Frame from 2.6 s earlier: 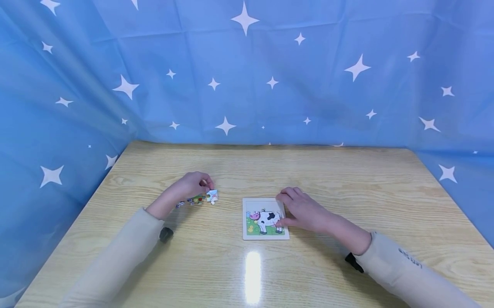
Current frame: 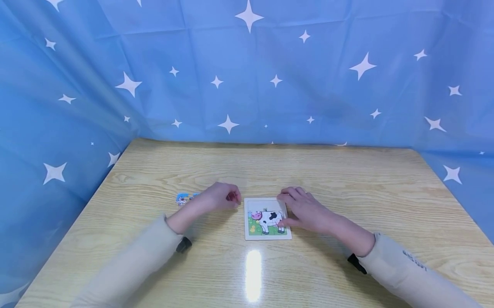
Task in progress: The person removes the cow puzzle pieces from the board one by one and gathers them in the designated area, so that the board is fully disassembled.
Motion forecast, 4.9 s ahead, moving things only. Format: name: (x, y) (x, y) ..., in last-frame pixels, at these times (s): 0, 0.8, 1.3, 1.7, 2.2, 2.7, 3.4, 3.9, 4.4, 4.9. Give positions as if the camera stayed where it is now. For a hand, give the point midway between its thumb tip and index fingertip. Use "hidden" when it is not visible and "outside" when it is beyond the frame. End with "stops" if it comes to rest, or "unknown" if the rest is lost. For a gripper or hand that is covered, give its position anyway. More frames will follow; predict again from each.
pink cow face puzzle piece: (255, 216) (255, 216) (256, 216) (256, 216) (256, 216) (257, 217) (254, 214) (248, 209) (236, 207) (225, 210)
left hand: (244, 206) (252, 216) (253, 219) (254, 218) (255, 219) (255, 220) (254, 211) (248, 205) (236, 204) (224, 207)
right hand: (283, 212) (277, 221) (277, 225) (277, 229) stops

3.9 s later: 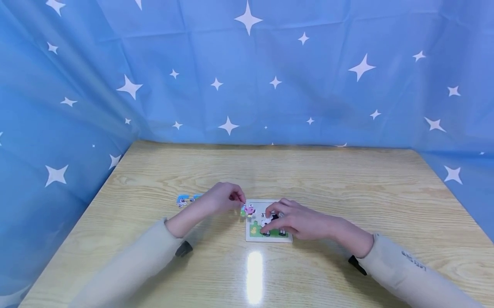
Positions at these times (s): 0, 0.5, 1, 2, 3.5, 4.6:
pink cow face puzzle piece: (249, 210) (237, 208) (225, 211) (199, 205) (179, 211) (180, 210)
left hand: (248, 206) (236, 205) (224, 208) (196, 203) (178, 208) (185, 206)

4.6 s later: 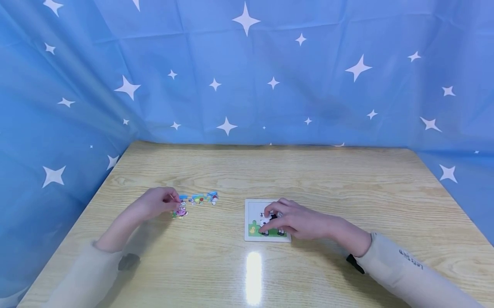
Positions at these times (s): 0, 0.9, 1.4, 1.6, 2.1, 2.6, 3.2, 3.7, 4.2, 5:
left hand: (184, 206) (219, 214) (239, 216) (246, 215) (256, 215) (264, 214) (268, 214) stops
right hand: (277, 230) (275, 221) (278, 218) (279, 217) (280, 217) (280, 218) (281, 219) (284, 221) stops

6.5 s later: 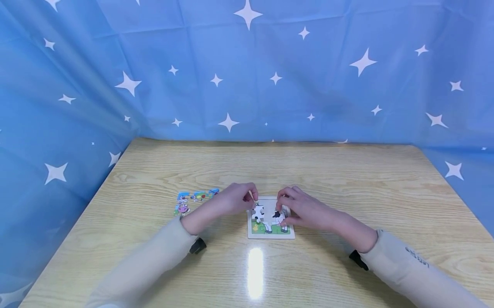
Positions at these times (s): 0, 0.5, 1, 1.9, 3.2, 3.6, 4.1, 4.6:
white spotted cow torso puzzle piece: (259, 212) (250, 213) (238, 212) (216, 212) (197, 209) stops
left hand: (261, 205) (252, 205) (241, 205) (219, 204) (201, 203) stops

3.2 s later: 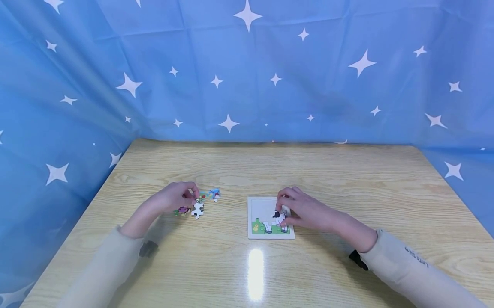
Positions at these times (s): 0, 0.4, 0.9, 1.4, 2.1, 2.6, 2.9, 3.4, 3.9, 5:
left hand: (202, 203) (201, 204) (202, 202) (201, 201) (212, 203) (227, 207) (237, 212) (251, 217) (260, 219) (276, 217)

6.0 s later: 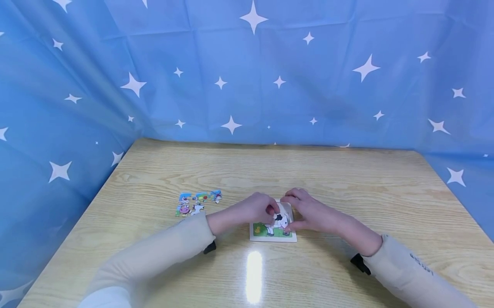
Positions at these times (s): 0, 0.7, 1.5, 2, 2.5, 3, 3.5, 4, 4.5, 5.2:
black-patched cow rump puzzle piece: (281, 217) (282, 217) (281, 216) (272, 217) (259, 216) (246, 212) (237, 212) (226, 211) (218, 209) (213, 208)
left hand: (281, 220) (281, 217) (281, 216) (272, 215) (259, 213) (246, 208) (236, 210) (227, 209) (217, 207) (214, 207)

